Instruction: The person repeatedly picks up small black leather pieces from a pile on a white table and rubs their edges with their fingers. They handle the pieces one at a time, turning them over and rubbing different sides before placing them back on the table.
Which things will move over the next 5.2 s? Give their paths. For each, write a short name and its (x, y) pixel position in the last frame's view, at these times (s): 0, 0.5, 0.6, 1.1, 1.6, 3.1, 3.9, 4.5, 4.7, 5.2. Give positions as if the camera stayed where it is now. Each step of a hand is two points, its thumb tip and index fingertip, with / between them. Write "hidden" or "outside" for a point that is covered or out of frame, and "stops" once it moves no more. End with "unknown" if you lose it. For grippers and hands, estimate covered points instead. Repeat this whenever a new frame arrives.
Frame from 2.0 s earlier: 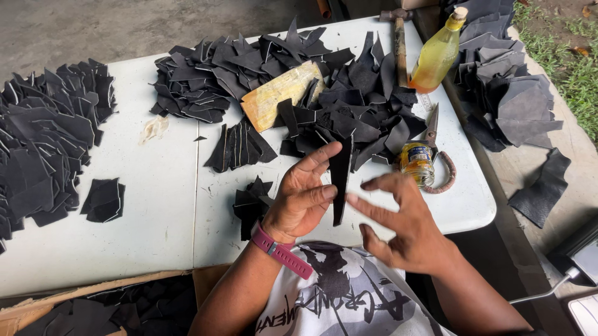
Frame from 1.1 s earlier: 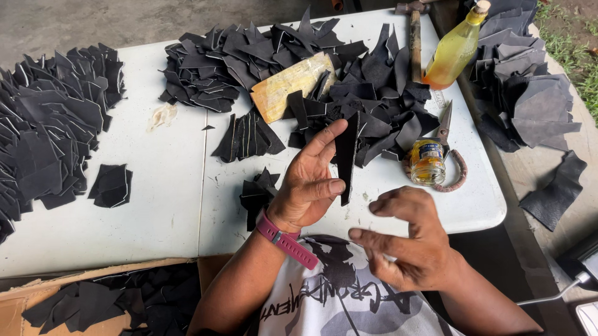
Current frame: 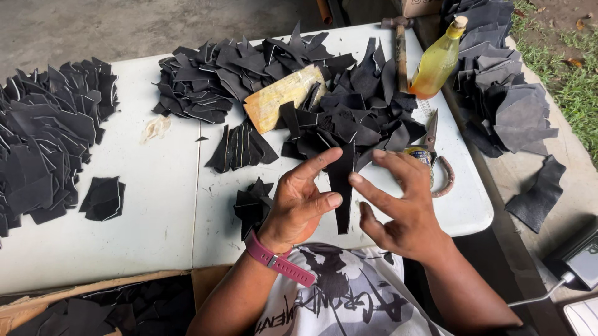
tapered black leather piece: (341, 183) (296, 160) (283, 165) (207, 172) (198, 169) (195, 133) (210, 171) (224, 208) (234, 207) (230, 210)
left hand: (335, 201)/(337, 153) (294, 167)/(290, 133) (282, 169)/(279, 137) (210, 173)/(198, 155) (195, 169)/(185, 154) (189, 131)/(180, 120) (210, 190)/(202, 185) (224, 228)/(219, 224) (227, 231)/(227, 218) (290, 141)/(282, 131)
right hand: (366, 206)/(357, 173) (356, 226)/(363, 186) (358, 213)/(367, 174) (350, 209)/(345, 186) (352, 206)/(347, 183) (348, 208)/(352, 172) (349, 206)/(350, 173) (350, 209)/(349, 176) (351, 208)/(352, 176) (362, 232)/(356, 201)

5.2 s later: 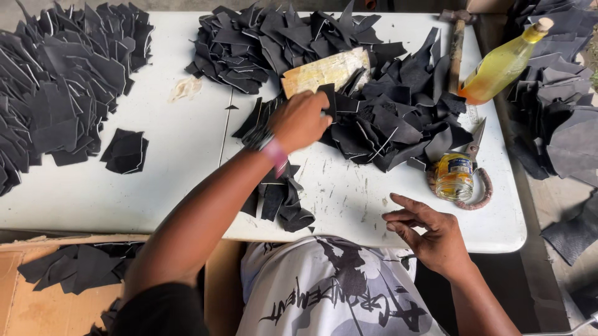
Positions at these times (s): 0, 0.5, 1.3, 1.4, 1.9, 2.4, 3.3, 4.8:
narrow black leather strip: (328, 99) (339, 98) (371, 101) (379, 115) (390, 172) (393, 178) (385, 179) (385, 160)
left hand: (329, 120)/(322, 107) (335, 104)/(321, 77) (344, 114)/(369, 106) (350, 137)/(375, 117) (381, 173)/(394, 145) (383, 182)/(399, 143) (378, 180)/(396, 145) (375, 181)/(390, 132)
right hand: (390, 228)/(390, 195) (459, 224)/(459, 189) (465, 207)/(474, 177) (462, 191)/(484, 155) (439, 204)/(432, 155) (424, 197)/(426, 150) (409, 190)/(418, 148) (398, 209)/(395, 174)

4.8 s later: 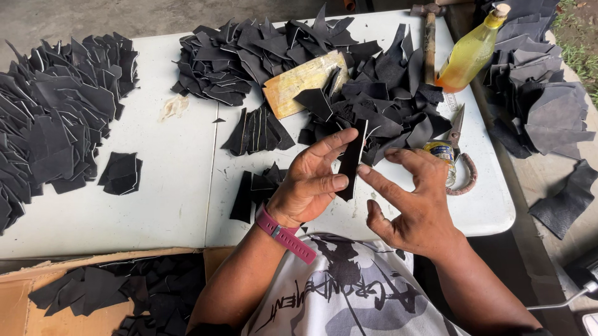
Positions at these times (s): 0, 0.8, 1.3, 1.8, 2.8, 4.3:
narrow black leather strip: (351, 161) (346, 157) (346, 161) (348, 178) (274, 162) (264, 194)
left hand: (346, 182)/(356, 134) (341, 180)/(346, 129) (341, 182)/(348, 131) (339, 196)/(353, 148) (278, 168)/(257, 131) (261, 161)/(262, 155)
right hand: (372, 207)/(362, 172) (372, 224)/(361, 200) (368, 230)/(354, 207) (379, 189)/(366, 160) (375, 195)/(372, 170) (404, 223)/(398, 194)

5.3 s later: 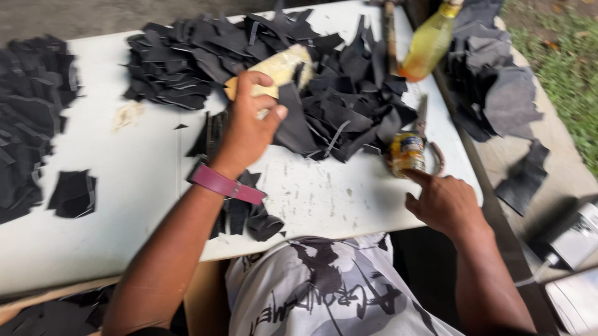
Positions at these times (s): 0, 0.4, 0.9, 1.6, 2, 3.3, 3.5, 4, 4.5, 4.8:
wide black leather piece: (293, 121) (304, 136) (332, 148) (316, 156) (321, 172) (314, 158) (315, 157) (311, 152) (317, 165) (319, 167)
left hand: (284, 109)/(269, 81) (293, 127)/(298, 111) (319, 169)/(332, 118) (314, 153)/(314, 134) (321, 166)/(326, 136) (310, 167)/(313, 131) (314, 185)/(316, 123) (314, 184)/(311, 115) (315, 185)/(318, 128) (316, 188)/(320, 131)
right hand: (410, 197)/(407, 172) (414, 185)/(418, 154) (356, 168)/(384, 109) (338, 186)/(358, 126) (372, 194)/(349, 140) (354, 222)/(343, 181) (356, 219)/(340, 171) (346, 221)/(336, 191) (342, 204)/(337, 172) (341, 195)/(336, 164)

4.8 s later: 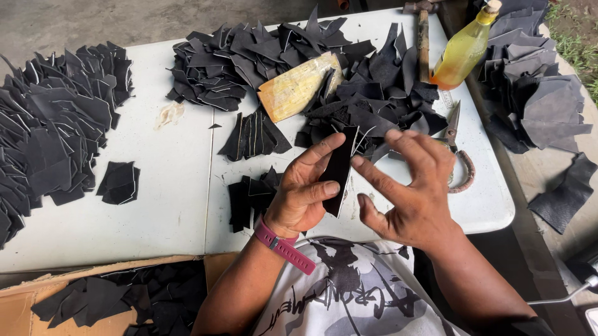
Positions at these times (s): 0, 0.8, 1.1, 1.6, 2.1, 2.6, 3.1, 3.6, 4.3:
wide black leather piece: (340, 170) (341, 178) (336, 170) (339, 166) (334, 181) (332, 174) (330, 160) (336, 175) (296, 166)
left hand: (336, 189)/(342, 135) (331, 196)/(346, 147) (335, 184)/(337, 140) (339, 172)/(342, 149) (331, 184)/(338, 147) (328, 179)/(332, 147) (326, 183)/(331, 139) (331, 206)/(336, 155) (293, 191)/(287, 142)
right hand: (360, 198)/(356, 167) (370, 174)/(372, 132) (366, 209)/(356, 173) (363, 205)/(352, 164) (369, 184)/(360, 148) (359, 212)/(339, 180) (360, 236)/(338, 212) (377, 168)/(381, 119) (357, 200)/(368, 160)

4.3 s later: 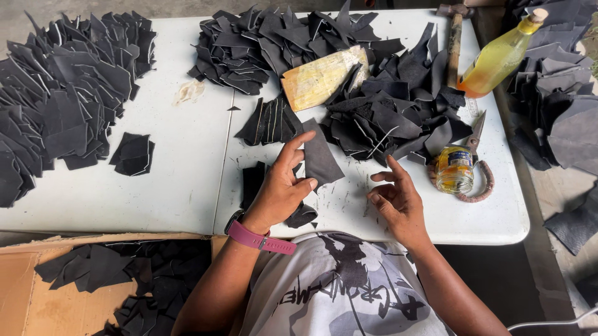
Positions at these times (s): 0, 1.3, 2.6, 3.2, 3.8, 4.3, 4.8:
wide black leather piece: (320, 156) (248, 190) stops
angular black leather piece: hidden hidden (395, 101) (400, 137) (386, 156) (378, 158) (378, 160)
left hand: (313, 182)/(312, 131) (242, 173)/(247, 169) (391, 97)/(391, 78) (389, 142)/(374, 117) (371, 174)/(387, 133) (365, 173)/(380, 133) (364, 176)/(380, 136)
right hand: (375, 197)/(390, 158) (393, 227)/(387, 206) (455, 214)/(453, 189) (436, 144)/(500, 90) (456, 145)/(485, 93) (420, 190)/(417, 137) (406, 189)/(405, 145)

